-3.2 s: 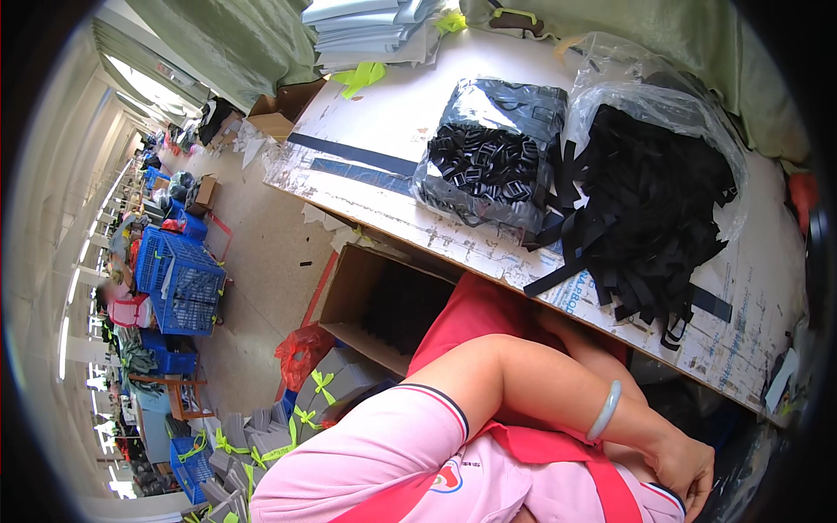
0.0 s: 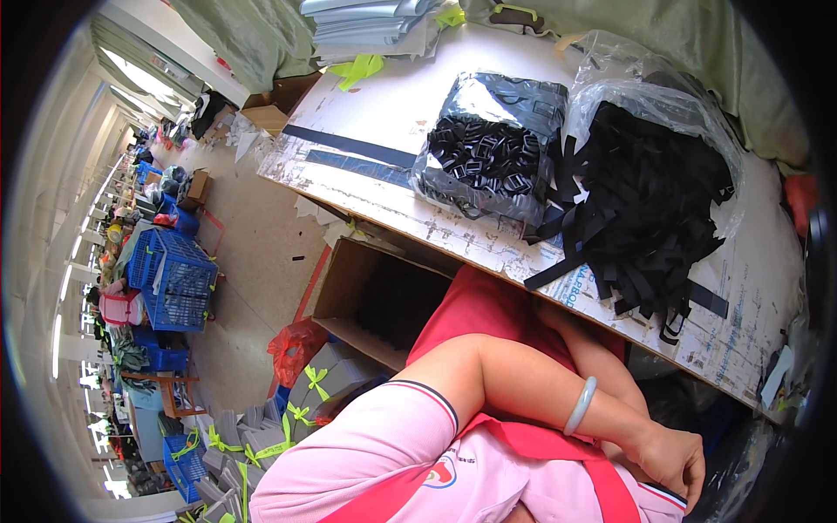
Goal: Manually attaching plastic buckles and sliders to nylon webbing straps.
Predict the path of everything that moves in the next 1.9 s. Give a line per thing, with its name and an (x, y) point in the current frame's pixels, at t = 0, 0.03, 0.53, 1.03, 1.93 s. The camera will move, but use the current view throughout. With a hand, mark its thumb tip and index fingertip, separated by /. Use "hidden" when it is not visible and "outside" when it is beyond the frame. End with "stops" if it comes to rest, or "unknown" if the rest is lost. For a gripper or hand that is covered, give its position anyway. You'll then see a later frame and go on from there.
left hand: (679, 506)/(683, 510) (680, 506)/(684, 510) (686, 509)/(686, 522) (681, 519)/outside (627, 387)/(636, 385)

